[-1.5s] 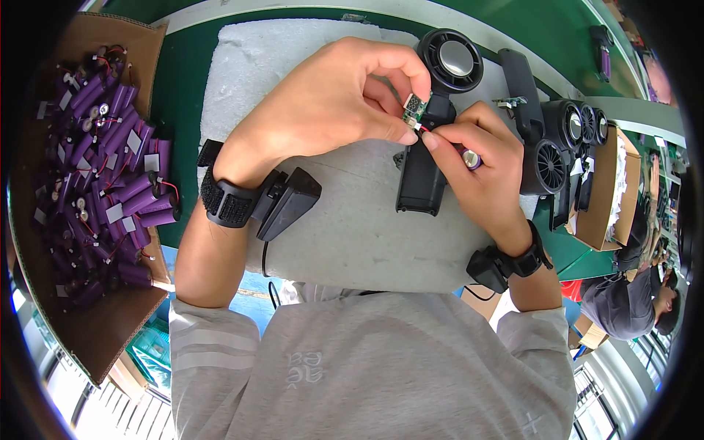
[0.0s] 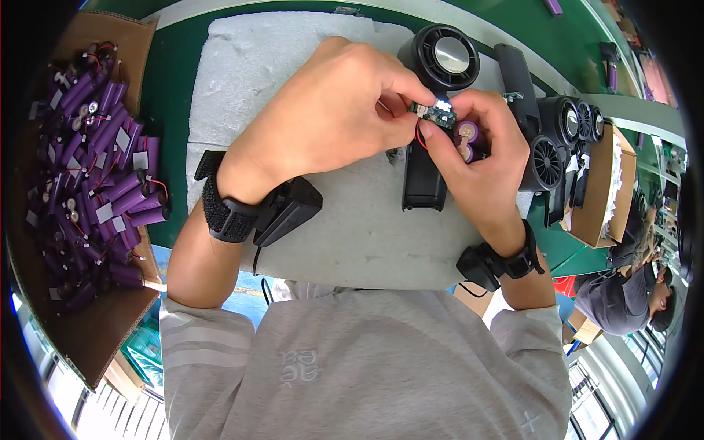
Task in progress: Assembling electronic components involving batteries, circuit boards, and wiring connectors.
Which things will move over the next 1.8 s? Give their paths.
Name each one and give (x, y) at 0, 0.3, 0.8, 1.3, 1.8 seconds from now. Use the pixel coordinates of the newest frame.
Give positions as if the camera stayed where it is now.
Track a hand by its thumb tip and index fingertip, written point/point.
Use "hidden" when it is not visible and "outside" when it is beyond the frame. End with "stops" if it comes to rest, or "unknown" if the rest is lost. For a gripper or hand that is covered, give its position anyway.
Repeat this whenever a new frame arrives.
purple battery pack with red wire: (468, 141) (471, 139) (468, 139) (477, 142) (483, 157)
left hand: (399, 118)/(421, 100) (398, 118)/(421, 103) (402, 117)/(425, 103) (400, 119)/(419, 102) (412, 124)/(431, 110)
right hand: (424, 124)/(451, 104) (430, 124)/(444, 96) (431, 128)/(441, 96) (439, 126)/(441, 100) (442, 133)/(444, 113)

